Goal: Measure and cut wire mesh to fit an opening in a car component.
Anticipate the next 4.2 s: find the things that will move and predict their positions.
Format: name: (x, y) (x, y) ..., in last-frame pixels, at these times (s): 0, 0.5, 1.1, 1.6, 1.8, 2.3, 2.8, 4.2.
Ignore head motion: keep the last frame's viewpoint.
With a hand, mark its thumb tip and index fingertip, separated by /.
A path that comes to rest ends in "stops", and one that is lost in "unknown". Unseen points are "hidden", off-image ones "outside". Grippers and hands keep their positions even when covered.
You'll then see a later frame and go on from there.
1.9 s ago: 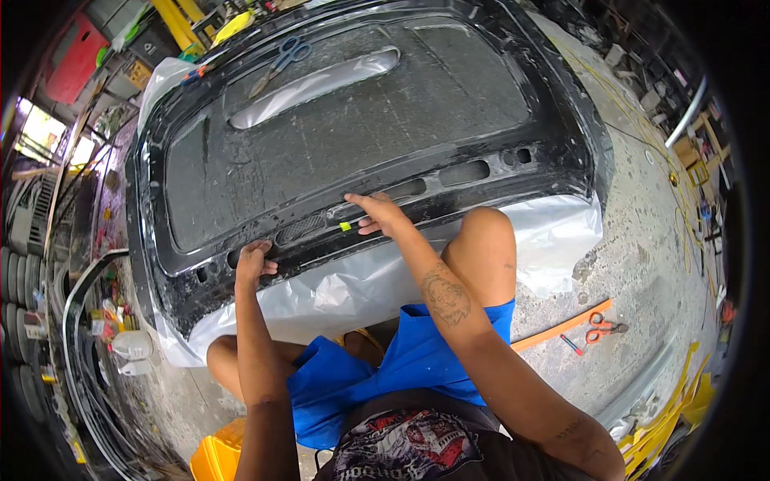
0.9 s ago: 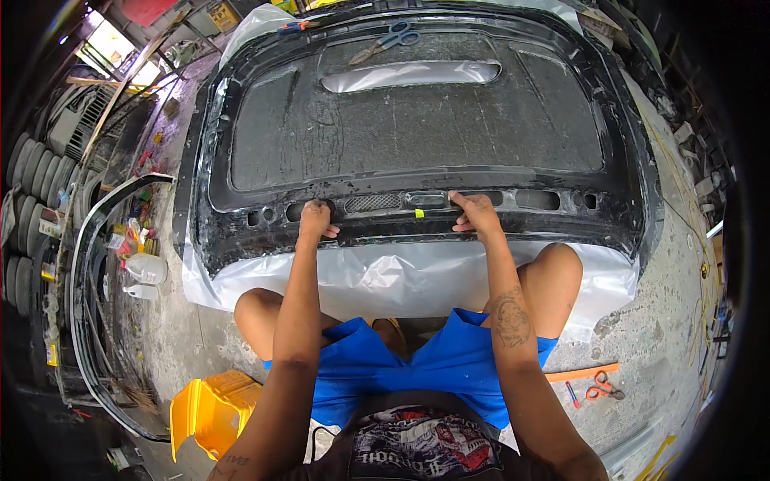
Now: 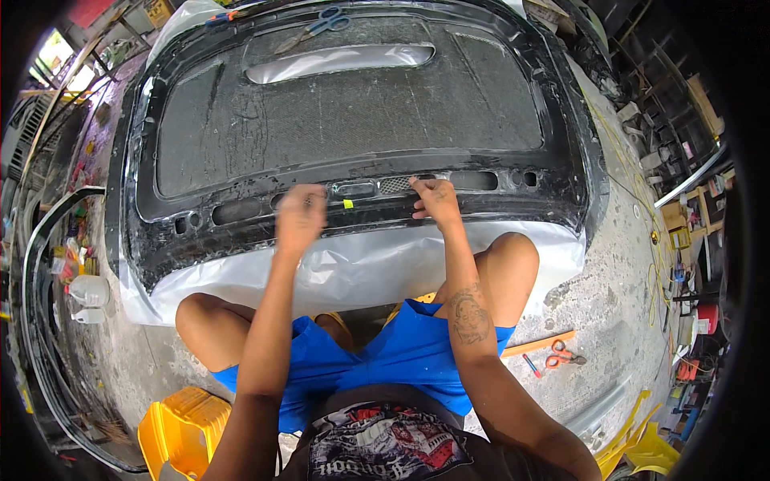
black wire mesh strip: (383, 186) (388, 186) (402, 186) (406, 186) (406, 185) (395, 185) (392, 186) (410, 182)
left hand: (314, 194)/(317, 192) (413, 206)/(412, 192) (438, 210)/(424, 183) (448, 198)/(426, 186) (445, 193)/(426, 189) (428, 191)/(423, 193) (301, 193)/(306, 195) (320, 186)/(319, 195)
right hand: (413, 178)/(418, 186) (424, 175)/(419, 185) (446, 169)/(448, 182) (447, 170)/(445, 184) (448, 163)/(443, 183) (450, 163)/(444, 182) (452, 160)/(447, 183) (467, 170)/(473, 183)

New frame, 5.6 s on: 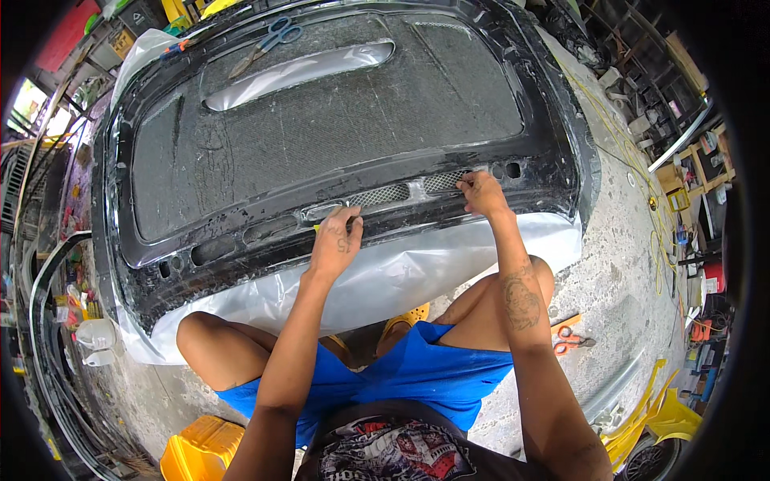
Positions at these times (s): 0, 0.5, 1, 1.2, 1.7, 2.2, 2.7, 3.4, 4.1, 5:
black wire mesh strip: (397, 192) (403, 190) (408, 190) (415, 187) (410, 187) (415, 188) (417, 186) (416, 188) (425, 185) (433, 191)
left hand: (361, 219)/(360, 208) (403, 199)/(364, 200) (398, 193)/(362, 200) (396, 195)/(362, 204) (399, 193)/(356, 195) (398, 193)/(357, 197) (398, 195)/(360, 201) (404, 199)/(363, 198) (395, 196)/(363, 204) (392, 197)/(377, 205)
right hand: (459, 182)/(463, 186) (454, 184)/(463, 187) (448, 181)/(458, 194) (483, 163)/(490, 173) (458, 176)/(461, 185) (457, 180)/(464, 177) (470, 181)/(469, 176) (473, 177)/(476, 179) (494, 170)/(496, 171) (496, 163)/(503, 185)

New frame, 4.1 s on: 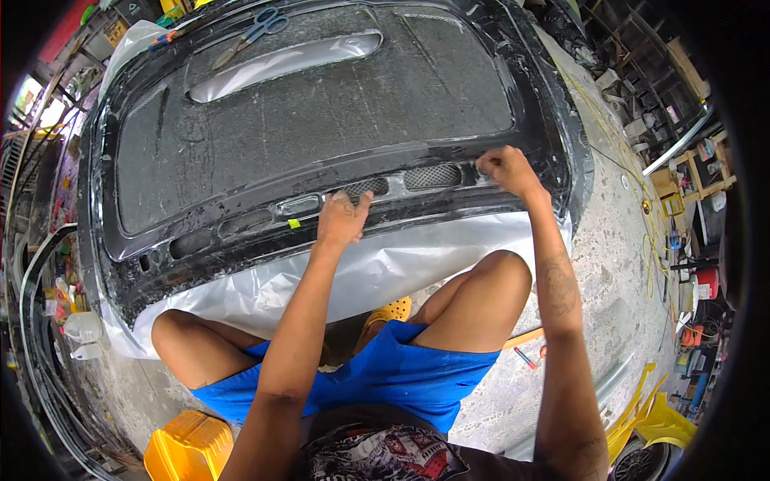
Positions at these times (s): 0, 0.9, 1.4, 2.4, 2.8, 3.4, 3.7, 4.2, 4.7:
black wire mesh strip: (407, 180) (415, 186) (419, 189) (439, 202) (435, 203) (429, 204) (420, 190) (423, 201) (426, 215)
left hand: (373, 192)/(343, 199) (370, 193)/(356, 201) (372, 204)/(369, 198) (367, 217)/(370, 195) (368, 218)/(370, 198) (364, 219)/(370, 201) (367, 212)/(370, 200) (363, 219)/(365, 210) (349, 248)/(356, 229)
right hand: (480, 166)/(482, 167) (482, 159)/(490, 182) (492, 159)/(496, 182) (503, 157)/(523, 191) (503, 157)/(529, 192) (493, 161)/(526, 195) (490, 181)/(517, 195) (508, 202)/(503, 190) (508, 200)/(509, 192)

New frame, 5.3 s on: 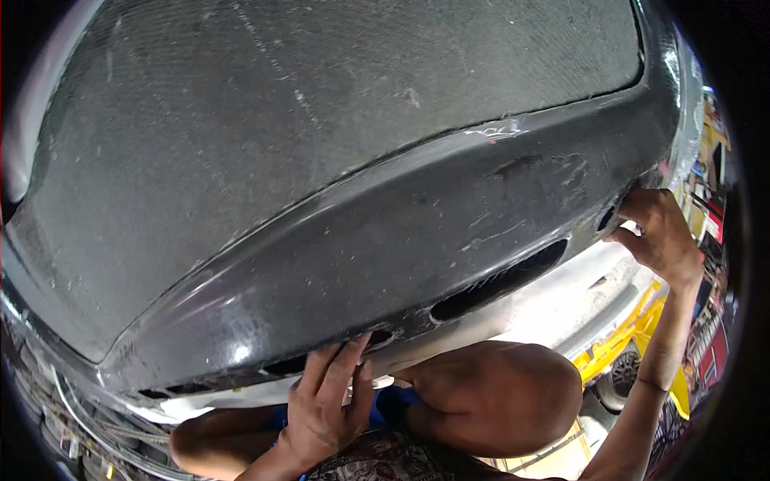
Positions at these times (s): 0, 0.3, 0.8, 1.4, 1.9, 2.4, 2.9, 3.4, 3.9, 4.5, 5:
black wire mesh strip: (475, 295) (466, 276) (482, 247) (471, 248) (442, 284) (411, 320) (368, 309) (316, 307) (287, 315) (320, 281) (310, 264)
left hand: (364, 369)/(363, 336) (365, 363)/(355, 327) (370, 359)/(366, 317) (374, 364)/(359, 318) (311, 379)/(323, 324) (266, 365)/(295, 331) (219, 365)/(265, 330) (219, 368)/(224, 347) (187, 351)/(185, 341) (188, 350)/(188, 344) (186, 354)/(180, 348)
right hand: (615, 236)/(618, 214) (615, 229)/(615, 207) (615, 221)/(620, 190) (608, 224)/(616, 199) (612, 228)/(624, 206) (359, 327)/(340, 305) (304, 320)/(298, 307) (294, 311)/(282, 305) (280, 317)/(276, 311) (497, 187)/(502, 177) (482, 145)/(486, 143)

